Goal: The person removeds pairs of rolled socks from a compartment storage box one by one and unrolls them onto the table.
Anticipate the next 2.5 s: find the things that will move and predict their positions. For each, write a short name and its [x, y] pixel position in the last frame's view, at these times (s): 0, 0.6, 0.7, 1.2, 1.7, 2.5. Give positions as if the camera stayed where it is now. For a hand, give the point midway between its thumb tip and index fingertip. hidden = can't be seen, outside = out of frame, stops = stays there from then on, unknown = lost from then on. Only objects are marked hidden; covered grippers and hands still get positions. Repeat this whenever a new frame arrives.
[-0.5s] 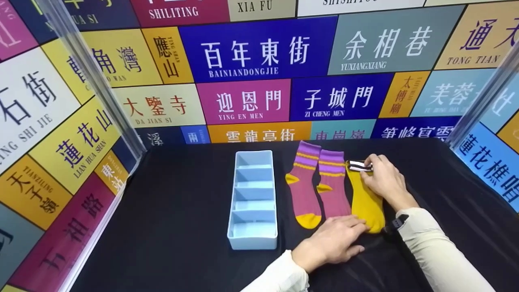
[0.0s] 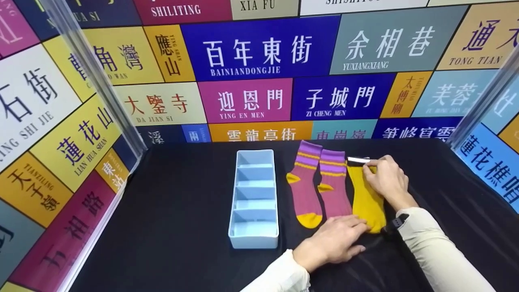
yellow sock with black-and-white striped cuff: [367, 197] [367, 195] [368, 195] [372, 193] [379, 192] [394, 196]
right hand: [369, 164] [376, 162] [377, 164] [385, 161] [393, 168] [414, 179]

